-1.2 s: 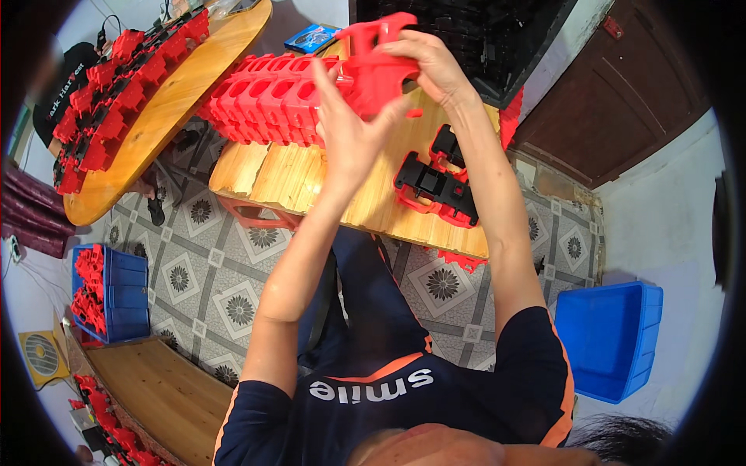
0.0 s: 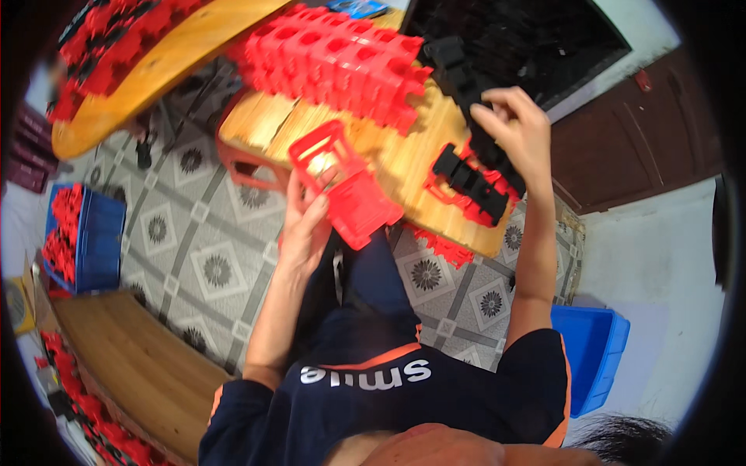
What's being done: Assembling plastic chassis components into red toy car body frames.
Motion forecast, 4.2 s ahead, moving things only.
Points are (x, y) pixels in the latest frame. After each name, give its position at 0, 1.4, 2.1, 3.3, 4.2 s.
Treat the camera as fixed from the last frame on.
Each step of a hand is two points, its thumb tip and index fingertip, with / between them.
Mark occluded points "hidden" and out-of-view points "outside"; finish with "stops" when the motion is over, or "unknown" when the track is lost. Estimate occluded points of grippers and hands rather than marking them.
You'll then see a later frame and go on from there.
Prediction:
red toy car body frame: (344, 184) (359, 208) (432, 219) (457, 189) (457, 189)
black plastic chassis: (466, 87) (354, 217) (440, 210) (463, 176) (463, 176)
assembled red and black toy car body: (469, 186) (469, 186) (468, 180) (471, 138) (471, 138)
assembled red and black toy car body: (497, 161) (497, 161) (501, 159) (514, 130) (514, 130)
left hand: (324, 196)/(305, 160) (338, 209)/(317, 180) (424, 205)/(396, 192) (428, 150)/(394, 106) (411, 122)/(426, 95)
right hand: (479, 111)/(488, 103) (371, 250)/(387, 196) (491, 207)/(516, 161) (407, 87)/(413, 88) (433, 85)/(427, 86)

